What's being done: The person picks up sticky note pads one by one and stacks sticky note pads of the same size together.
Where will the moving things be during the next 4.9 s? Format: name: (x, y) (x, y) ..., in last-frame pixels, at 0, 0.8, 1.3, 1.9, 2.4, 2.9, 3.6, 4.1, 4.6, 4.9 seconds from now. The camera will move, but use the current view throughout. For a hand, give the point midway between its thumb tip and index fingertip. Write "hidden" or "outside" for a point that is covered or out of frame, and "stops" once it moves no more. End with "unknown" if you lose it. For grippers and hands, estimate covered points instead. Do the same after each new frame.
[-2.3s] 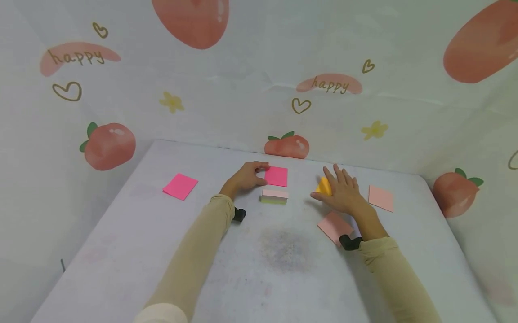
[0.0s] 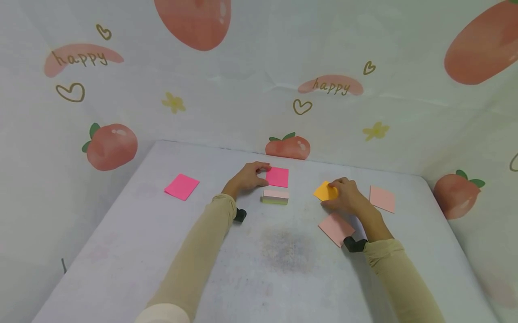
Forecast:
orange sticky note pad: (326, 191) (327, 187) (330, 188) (326, 191) (326, 191) (326, 188) (322, 183) (314, 178) (306, 174) (301, 174)
right hand: (325, 195) (325, 190) (328, 187) (327, 186) (329, 188) (329, 182) (325, 177) (318, 171) (309, 166) (304, 165)

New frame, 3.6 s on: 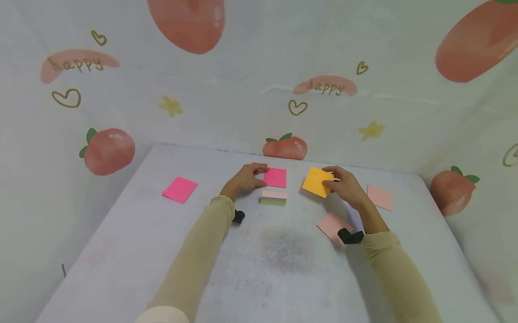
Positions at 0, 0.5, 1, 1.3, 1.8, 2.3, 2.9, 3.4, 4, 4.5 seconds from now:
orange sticky note pad: (318, 182) (311, 178) (302, 174) (298, 174) (287, 172) (279, 173) (275, 175) stops
right hand: (322, 176) (314, 171) (306, 166) (300, 165) (290, 164) (282, 165) (277, 167) (277, 172) (279, 177) (281, 178)

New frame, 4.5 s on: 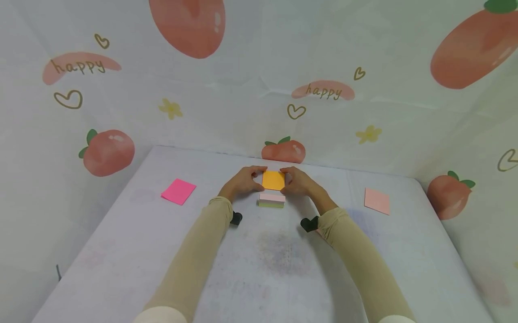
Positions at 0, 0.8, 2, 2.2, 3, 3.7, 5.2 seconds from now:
right hand: (279, 181) (283, 171) (305, 175) (311, 176) (336, 182) (355, 190) (366, 201)

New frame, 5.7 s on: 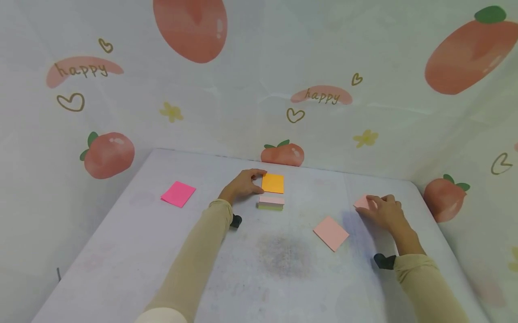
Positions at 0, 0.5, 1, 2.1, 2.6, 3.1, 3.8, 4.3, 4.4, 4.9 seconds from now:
pale pink sticky note pad: (366, 204) (361, 202) (359, 200) (352, 195) (343, 193) (334, 190) (318, 188) (307, 184) (305, 183) (292, 180)
right hand: (364, 203) (361, 203) (358, 200) (350, 199) (341, 196) (332, 194) (315, 192) (305, 188) (302, 188) (289, 184)

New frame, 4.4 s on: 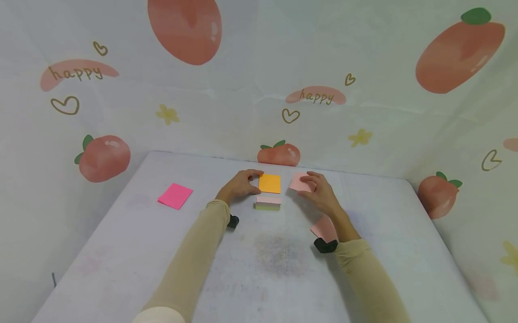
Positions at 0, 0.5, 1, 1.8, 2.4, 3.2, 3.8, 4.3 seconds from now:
pale pink sticky note pad: (301, 182) (288, 180) (279, 178) (275, 176) stops
left hand: (260, 183) (260, 183) (260, 183) (257, 178) (261, 168) stops
right hand: (299, 187) (285, 184) (276, 182) (272, 182) (266, 180) (269, 179) (271, 176) (277, 174)

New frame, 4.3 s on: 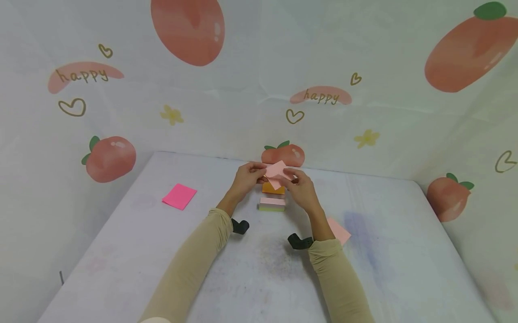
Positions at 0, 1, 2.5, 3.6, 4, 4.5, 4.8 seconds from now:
left hand: (264, 169) (268, 170) (268, 176) (264, 177) (263, 181) (262, 185) (262, 185)
right hand: (281, 175) (279, 177) (279, 180) (276, 174) (275, 181) (273, 186) (273, 187)

